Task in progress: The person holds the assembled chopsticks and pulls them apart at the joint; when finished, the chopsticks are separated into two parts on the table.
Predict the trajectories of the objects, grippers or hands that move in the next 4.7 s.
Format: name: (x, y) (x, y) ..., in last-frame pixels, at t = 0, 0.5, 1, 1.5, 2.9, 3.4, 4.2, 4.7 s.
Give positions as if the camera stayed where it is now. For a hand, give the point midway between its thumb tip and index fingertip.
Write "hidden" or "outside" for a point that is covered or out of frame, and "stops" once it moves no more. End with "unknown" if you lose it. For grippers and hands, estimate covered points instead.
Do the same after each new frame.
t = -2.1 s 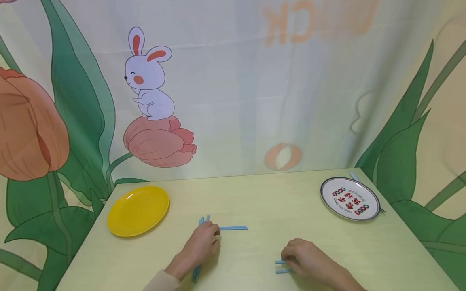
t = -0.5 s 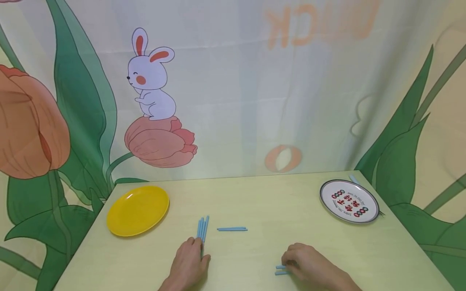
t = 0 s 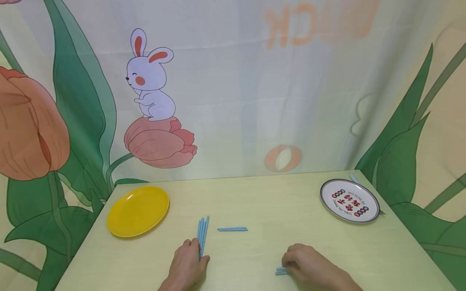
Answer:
blue chopstick handle half: (282, 268) (282, 270) (283, 271) (283, 272) (291, 270) stops
blue chopstick tip half: (202, 249) (202, 249) (201, 250) (199, 249) (200, 246) (203, 241) (217, 236) (222, 235)
blue chopstick handle half: (206, 226) (206, 226) (206, 225) (208, 225) (211, 224) (220, 222) (238, 224) (246, 227)
left hand: (207, 245) (205, 243) (203, 244) (201, 245) (200, 241) (203, 234) (214, 231) (219, 229)
right hand: (280, 258) (280, 259) (281, 260) (280, 261) (280, 252) (279, 246) (274, 238) (271, 234)

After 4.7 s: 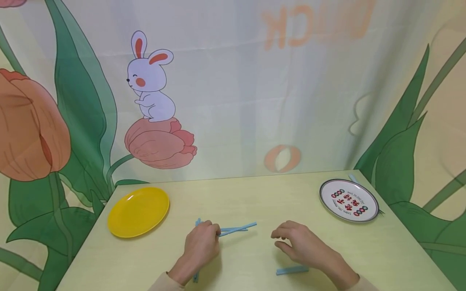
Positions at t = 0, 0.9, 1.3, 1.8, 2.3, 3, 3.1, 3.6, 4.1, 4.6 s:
blue chopstick tip half: (222, 234) (231, 235) (234, 235) (235, 236) (237, 237) (238, 237) (238, 237) (240, 237) (226, 232) (212, 228)
blue chopstick handle half: (246, 226) (255, 230) (255, 232) (259, 234) (261, 236) (261, 236) (261, 236) (258, 236) (270, 230) (282, 224)
left hand: (219, 229) (228, 228) (231, 228) (232, 229) (234, 230) (235, 229) stops
right hand: (270, 234) (263, 231) (260, 231) (257, 230) stops

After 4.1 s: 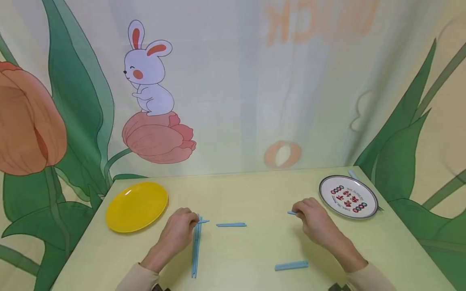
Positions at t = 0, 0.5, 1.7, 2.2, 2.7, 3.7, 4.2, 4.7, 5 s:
blue chopstick tip half: (225, 229) (211, 225) (222, 221) (226, 220) (228, 219) (232, 219) stops
blue chopstick handle half: (269, 227) (281, 221) (279, 231) (278, 236) (277, 241) (277, 248) (277, 250) stops

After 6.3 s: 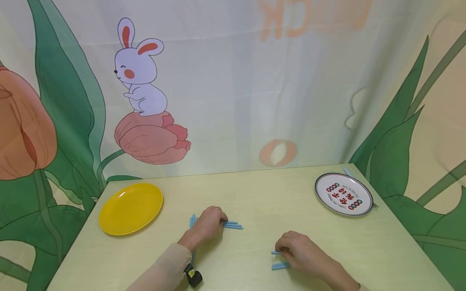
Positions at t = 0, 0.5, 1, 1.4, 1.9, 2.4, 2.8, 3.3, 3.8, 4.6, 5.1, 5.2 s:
blue chopstick handle half: (277, 253) (276, 254) (277, 255) (277, 257) (278, 259) (277, 260) stops
left hand: (226, 215) (226, 215) (225, 215) (221, 216) (217, 223) (212, 232) (209, 235) (204, 239) (203, 241) (200, 242) stops

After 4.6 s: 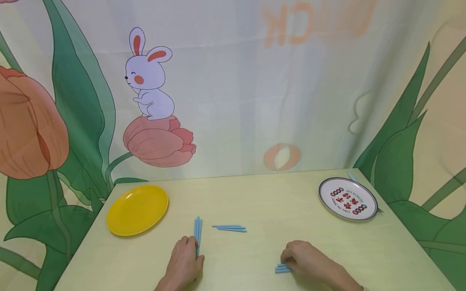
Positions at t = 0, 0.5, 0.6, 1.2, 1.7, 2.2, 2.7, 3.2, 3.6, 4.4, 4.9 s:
blue chopstick handle half: (282, 265) (283, 265) (283, 265) (283, 265) (283, 265) (283, 265) (283, 265) (283, 266) (291, 265) stops
blue chopstick tip half: (197, 250) (197, 250) (197, 251) (196, 251) (195, 250) (193, 249) (194, 248) (195, 246) (197, 242) (205, 234) (213, 230)
blue chopstick handle half: (200, 227) (200, 227) (200, 227) (203, 227) (204, 227) (201, 227) (201, 226) (204, 224) (208, 221) (224, 219) (233, 218)
left hand: (204, 244) (202, 243) (201, 244) (197, 246) (195, 246) (194, 247) (194, 246) (195, 244) (198, 240) (206, 232) (212, 228)
right hand: (280, 255) (280, 255) (280, 255) (280, 256) (280, 255) (280, 255) (280, 255) (280, 252) (280, 248) (275, 235) (272, 229)

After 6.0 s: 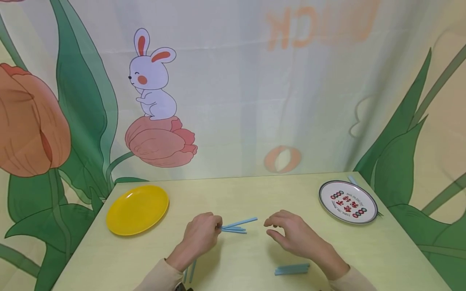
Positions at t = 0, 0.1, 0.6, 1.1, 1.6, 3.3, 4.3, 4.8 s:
blue chopstick handle half: (293, 266) (293, 266) (293, 266) (293, 266) (293, 266) (282, 219) (281, 230) (280, 235)
blue chopstick tip half: (224, 226) (225, 227) (229, 227) (232, 227) (236, 228) (213, 217) (222, 217) (224, 216)
blue chopstick handle half: (247, 221) (248, 221) (253, 222) (253, 224) (251, 226) (282, 219) (280, 231) (280, 235)
left hand: (221, 223) (222, 223) (225, 223) (229, 223) (234, 224) (210, 215) (221, 213) (224, 213)
right hand: (264, 223) (263, 223) (260, 223) (256, 223) (252, 225) (285, 214) (279, 225) (278, 229)

